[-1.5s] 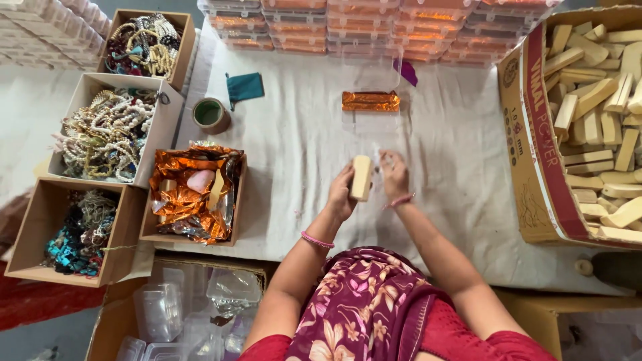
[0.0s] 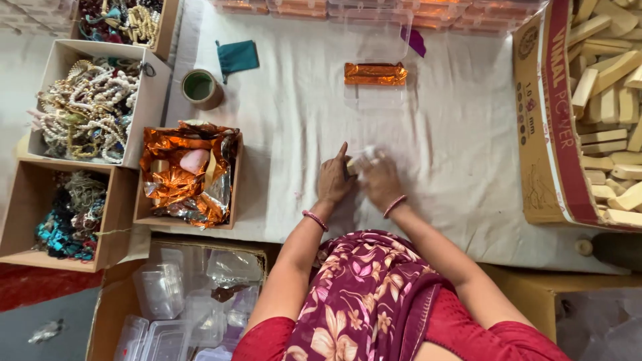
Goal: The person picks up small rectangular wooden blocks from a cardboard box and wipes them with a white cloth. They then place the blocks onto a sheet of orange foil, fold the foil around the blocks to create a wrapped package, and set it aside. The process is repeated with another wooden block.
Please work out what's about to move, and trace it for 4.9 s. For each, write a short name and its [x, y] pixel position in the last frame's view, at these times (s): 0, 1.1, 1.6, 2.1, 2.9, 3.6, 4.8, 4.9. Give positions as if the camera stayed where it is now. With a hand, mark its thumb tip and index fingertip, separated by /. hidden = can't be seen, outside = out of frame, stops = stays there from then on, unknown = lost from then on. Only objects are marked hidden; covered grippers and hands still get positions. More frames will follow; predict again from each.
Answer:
pair of pale wooden blocks: [354, 166] [364, 163] [371, 161] [360, 163] [374, 154] [363, 153] [340, 130] [342, 130]
white wiping cloth: [369, 154] [389, 149] [357, 163] [372, 150] [395, 133] [368, 126] [354, 151] [348, 159]
left hand: [353, 176]/[344, 142] [358, 177]/[346, 141] [354, 173]/[344, 144] [357, 173]/[348, 141] [367, 155]/[378, 153] [355, 134]/[368, 130] [324, 121]/[346, 118] [323, 120]/[347, 117]
right hand: [361, 179]/[360, 160] [371, 166]/[370, 153] [358, 176]/[353, 166] [371, 169]/[364, 159] [391, 138]/[387, 128] [373, 140]/[373, 119] [351, 174]/[348, 153] [349, 179]/[343, 167]

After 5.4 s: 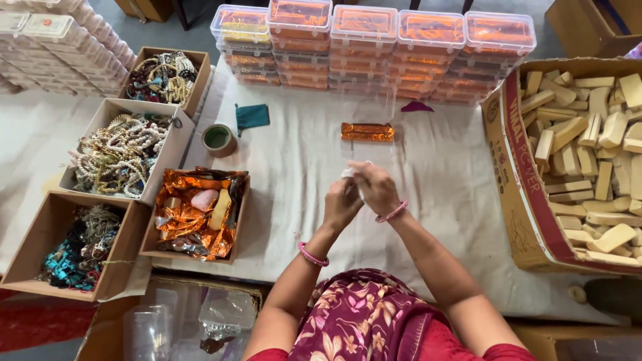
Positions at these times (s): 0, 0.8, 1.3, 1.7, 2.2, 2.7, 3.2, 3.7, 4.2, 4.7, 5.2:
pair of pale wooden blocks: [357, 187] [359, 204] [357, 200] [343, 205] [347, 205] [348, 206] [339, 203] [347, 198] [350, 187] [352, 203] [370, 197]
white wiping cloth: [353, 171] [361, 169] [374, 192] [357, 193] [363, 188] [350, 192] [340, 187] [354, 223] [354, 203] [369, 187] [386, 204]
left hand: [367, 193]/[359, 178] [354, 184]/[362, 176] [357, 203]/[344, 182] [345, 210]/[338, 186] [347, 214]/[338, 186] [342, 215]/[336, 187] [333, 187]/[345, 181] [350, 193]/[354, 190] [347, 182]/[353, 182] [350, 189]/[354, 188] [380, 207]/[371, 194]
right hand: [360, 166]/[358, 157] [367, 171]/[371, 155] [370, 200]/[367, 188] [360, 217]/[349, 202] [355, 210]/[351, 195] [347, 213]/[343, 193] [333, 213]/[330, 194] [354, 211]/[355, 188] [357, 199]/[361, 180] [370, 179]/[371, 175] [379, 193]/[372, 195]

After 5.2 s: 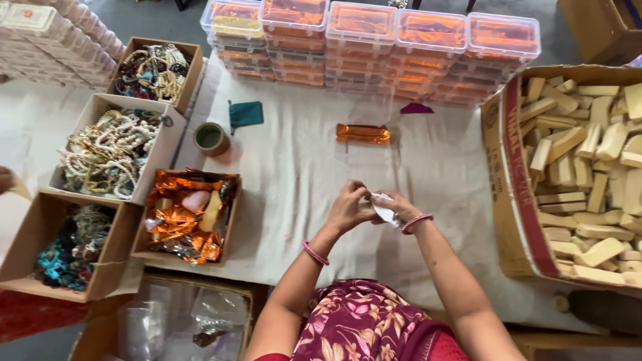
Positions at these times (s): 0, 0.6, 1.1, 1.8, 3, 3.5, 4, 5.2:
pair of pale wooden blocks: [367, 201] [369, 191] [346, 197] [339, 176] [338, 194] [341, 210] [308, 185] [341, 205]
white wiping cloth: [383, 208] [378, 217] [347, 201] [335, 176] [358, 169] [345, 173] [320, 187] [349, 171]
left hand: [377, 212]/[368, 197] [363, 186]/[375, 181] [347, 184]/[352, 180] [337, 177]/[343, 171] [333, 181]/[336, 172] [338, 193]/[345, 188] [310, 178]/[307, 176] [337, 187]/[349, 183]
right hand: [376, 196]/[369, 197] [380, 205]/[383, 187] [350, 184]/[350, 171] [337, 183]/[347, 167] [361, 157]/[363, 146] [345, 174]/[347, 159] [322, 196]/[325, 187] [347, 175]/[345, 168]

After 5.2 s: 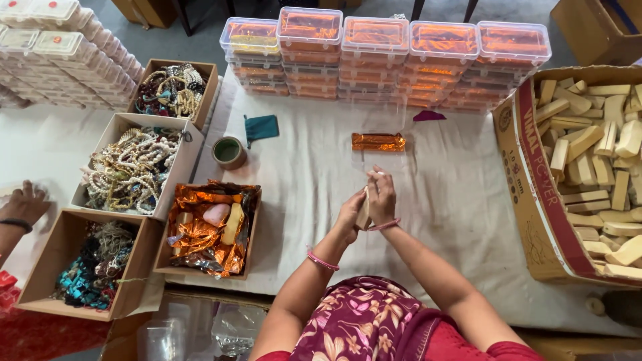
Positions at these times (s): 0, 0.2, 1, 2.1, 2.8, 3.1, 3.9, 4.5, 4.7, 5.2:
pair of pale wooden blocks: [364, 211] [367, 189] [357, 210] [369, 195] [366, 205] [372, 216] [350, 196] [359, 188] [369, 197] [365, 195]
white wiping cloth: [373, 175] [371, 179] [365, 191] hidden [375, 190] [385, 187] [363, 206] [353, 217] [377, 190] [366, 211]
left hand: [361, 193]/[371, 189] [363, 190]/[374, 189] [357, 197]/[364, 188] [354, 191]/[369, 191] [352, 184]/[373, 185] [367, 196]/[377, 198] [349, 188]/[345, 183] [352, 187]/[364, 183] [362, 193]/[373, 188] [361, 224]/[360, 209]
right hand: [372, 180]/[369, 173] [349, 205]/[345, 195] [368, 188]/[368, 187] [352, 220]/[353, 210] [375, 190]/[376, 186] [376, 189]/[379, 188] [364, 201]/[363, 201] [354, 206]/[357, 187] [366, 199]/[368, 183] [363, 217]/[367, 204]

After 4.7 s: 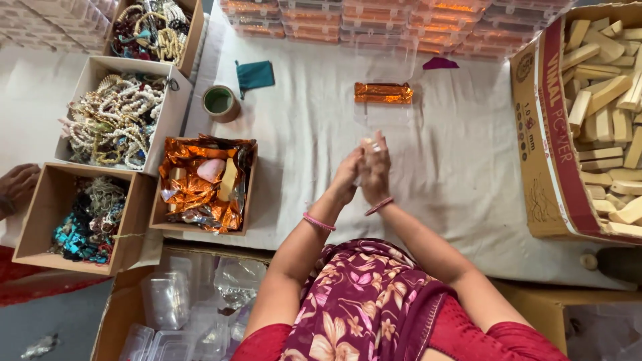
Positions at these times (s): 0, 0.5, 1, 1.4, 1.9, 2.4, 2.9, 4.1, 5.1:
pair of pale wooden blocks: [365, 155] [362, 154] [358, 152] [364, 150] [364, 170] [370, 164] [379, 152] [380, 184] [367, 166]
white wiping cloth: [374, 148] [362, 170] [349, 174] [352, 155] [382, 161] [377, 150] [387, 143] [383, 137] [428, 160]
left hand: [358, 151]/[369, 146] [356, 184]/[356, 168] [349, 155]/[366, 153] [359, 156]/[373, 146] [360, 157]/[348, 157] [367, 152]/[372, 143] [377, 153]/[376, 143] [378, 167]/[384, 159] [270, 186]/[269, 178]
right hand: [361, 158]/[364, 141] [358, 177]/[363, 163] [344, 174]/[348, 157] [348, 172]/[345, 157] [370, 162]/[373, 159] [370, 158]/[384, 139] [387, 149]/[386, 147] [385, 149]/[387, 141] [343, 174]/[343, 151]

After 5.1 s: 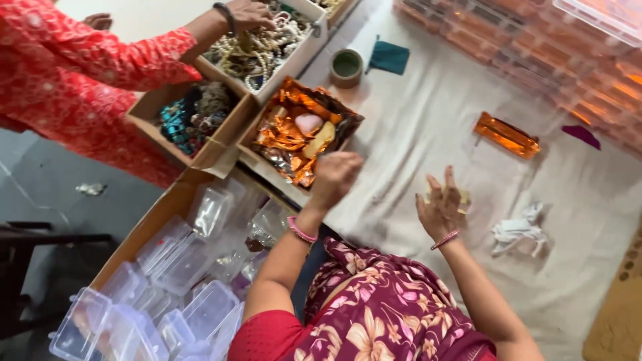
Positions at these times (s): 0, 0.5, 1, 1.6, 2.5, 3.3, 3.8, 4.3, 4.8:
pair of pale wooden blocks: [456, 202] [434, 193] [434, 193] [434, 193] hidden [430, 199] [427, 212] [476, 223] [473, 223]
orange and silver foil sheet: hidden [300, 170] [318, 163] [320, 167] [436, 196] [405, 152] [430, 168] [456, 199] [444, 193]
left hand: [353, 168]/[358, 160] [298, 158]/[296, 144] [312, 154]/[307, 143] [301, 141]/[305, 136] [429, 215]/[422, 160] [409, 153]/[394, 147] [421, 171]/[416, 162] [440, 189]/[451, 182] [432, 202]/[443, 187]
right hand: [420, 193]/[435, 173] [335, 175]/[310, 162] [327, 185]/[327, 185] [342, 189]/[340, 187] [470, 207]/[465, 206] [421, 212]/[449, 178] [418, 226]/[430, 213] [479, 231]/[470, 218] [457, 229]/[480, 228]

